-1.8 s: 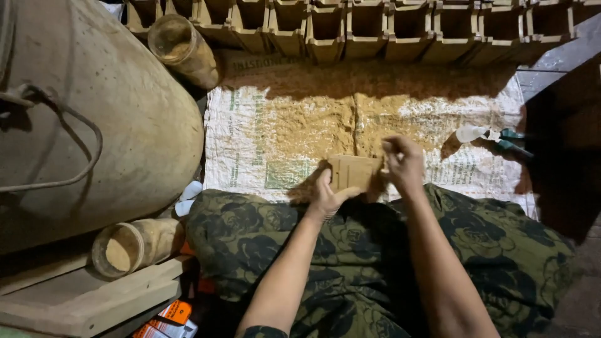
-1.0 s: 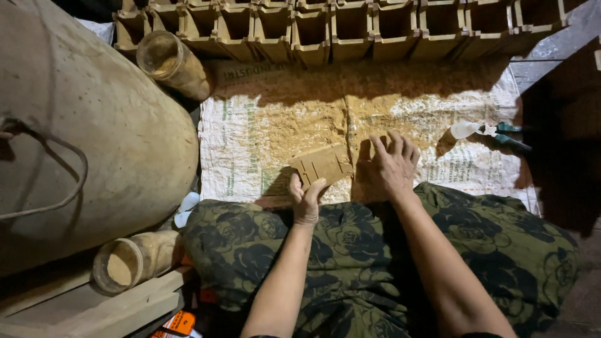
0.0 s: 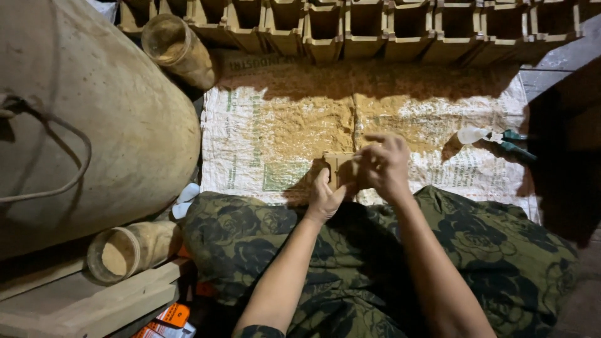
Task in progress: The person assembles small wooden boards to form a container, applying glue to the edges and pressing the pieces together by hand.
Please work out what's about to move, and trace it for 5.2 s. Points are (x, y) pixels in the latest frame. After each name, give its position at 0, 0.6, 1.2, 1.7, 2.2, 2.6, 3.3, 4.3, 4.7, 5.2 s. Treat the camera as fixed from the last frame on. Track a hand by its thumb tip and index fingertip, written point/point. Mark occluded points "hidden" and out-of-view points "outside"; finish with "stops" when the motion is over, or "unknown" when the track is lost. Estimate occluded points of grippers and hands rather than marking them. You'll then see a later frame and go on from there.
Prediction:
small slotted wooden box: (347, 171) (343, 175) (354, 170) (355, 169) (357, 170) (348, 171) (348, 172) (358, 172) stops
left hand: (345, 185)/(333, 178) (347, 187)/(345, 174) (353, 185)/(337, 182) (354, 185)/(339, 181) (352, 186)/(336, 182) (356, 183)/(349, 176) (335, 191)/(333, 186) (353, 187)/(339, 181) stops
right hand: (356, 158)/(360, 158) (339, 155)/(341, 147) (415, 146)/(418, 140) (385, 155)/(381, 150) (387, 153)/(385, 153) (351, 155)/(353, 153) (343, 158)/(345, 147) (391, 157)/(390, 146) (384, 156)/(385, 153) (365, 155)/(364, 160)

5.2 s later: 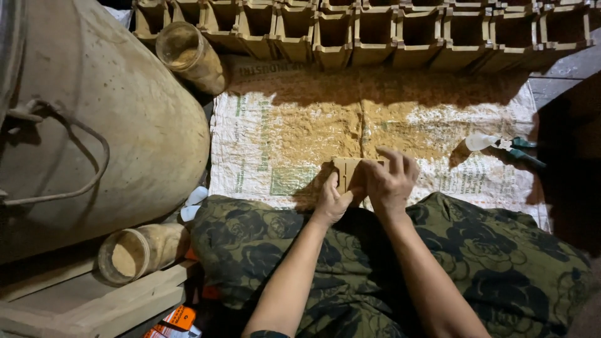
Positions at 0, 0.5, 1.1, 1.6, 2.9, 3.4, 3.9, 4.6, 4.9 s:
right hand: (366, 159)/(366, 164) (355, 184)/(356, 170) (353, 181)/(358, 164) (354, 180)/(353, 175) (384, 160)/(385, 158) (358, 167)/(366, 159) (414, 160)/(412, 157) (386, 176)/(393, 174) (396, 165)/(398, 164)

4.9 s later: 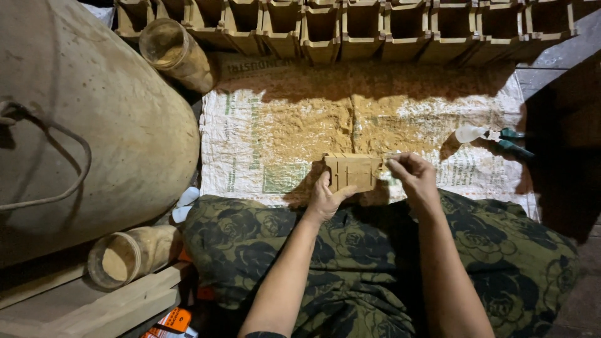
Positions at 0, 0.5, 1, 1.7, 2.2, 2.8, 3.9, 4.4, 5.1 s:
right hand: (387, 162)/(389, 161) (377, 160)/(385, 155) (375, 168)/(386, 155) (382, 161)/(388, 152) (379, 155)/(384, 149) (384, 171)/(387, 170) (374, 176)/(377, 174) (361, 161)/(362, 160) (397, 155)/(399, 151)

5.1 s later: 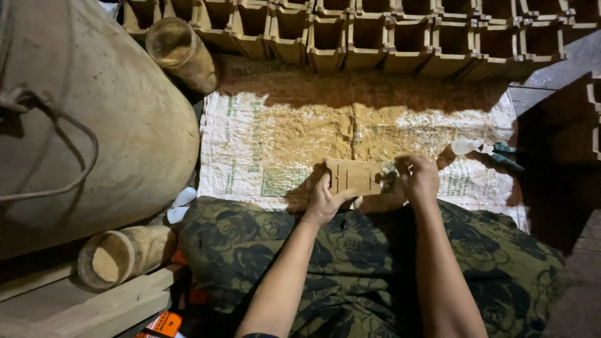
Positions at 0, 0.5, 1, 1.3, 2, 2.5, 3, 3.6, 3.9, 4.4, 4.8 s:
right hand: (397, 164)/(398, 161) (380, 183)/(386, 179) (385, 162)/(388, 162) (365, 167)/(364, 167) (355, 149)/(356, 147) (376, 180)/(385, 174) (351, 166)/(366, 159) (348, 174)/(357, 153) (348, 160)/(349, 147) (402, 175)/(406, 166) (381, 183)/(385, 182)

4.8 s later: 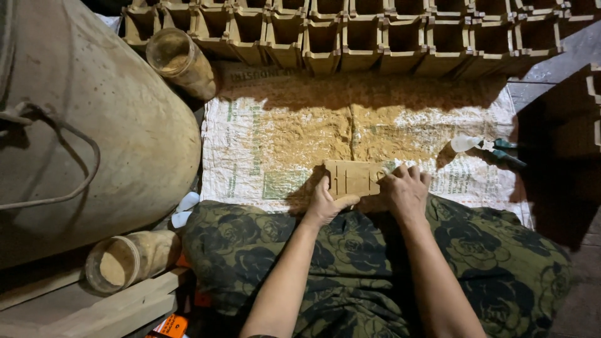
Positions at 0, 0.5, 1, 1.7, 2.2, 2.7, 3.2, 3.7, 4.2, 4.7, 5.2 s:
left hand: (350, 203)/(330, 188) (350, 198)/(334, 191) (341, 196)/(333, 187) (350, 196)/(341, 180) (349, 200)/(328, 180) (351, 204)/(333, 192) (350, 203)/(335, 193) (343, 199)/(331, 194) (335, 201)/(330, 193) (338, 202)/(331, 194) (348, 197)/(343, 179)
right hand: (382, 184)/(386, 183) (369, 168)/(369, 170) (339, 188)/(344, 175) (337, 186)/(341, 168) (333, 186)/(332, 182) (392, 155)/(387, 149) (379, 177)/(380, 182) (366, 170)/(364, 166) (348, 167)/(350, 162) (353, 156)/(352, 148) (336, 186)/(334, 169)

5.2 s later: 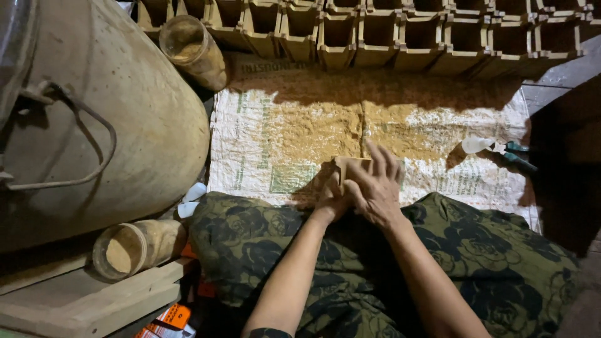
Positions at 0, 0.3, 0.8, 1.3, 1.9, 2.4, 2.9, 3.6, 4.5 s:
small slotted wooden box: (353, 172) (353, 172) (356, 176) (350, 180) (340, 177) stops
small white glue bottle: (475, 145) (475, 145) (475, 145) (456, 157) (366, 203) (352, 207) (351, 207) (367, 202) (344, 193)
left hand: (356, 192)/(352, 175) (366, 184)/(349, 170) (354, 197)/(339, 183) (345, 203)/(332, 185) (332, 188)/(329, 190) (338, 195)/(338, 194) (340, 197)/(339, 199) (274, 165)/(268, 157) (298, 153)/(291, 149)
right hand: (346, 181)/(344, 164) (355, 174)/(351, 156) (465, 154)/(494, 149) (456, 162)/(454, 160) (363, 211)/(370, 198) (354, 212)/(356, 200) (353, 214)/(351, 200) (363, 211)/(370, 194) (351, 201)/(357, 191)

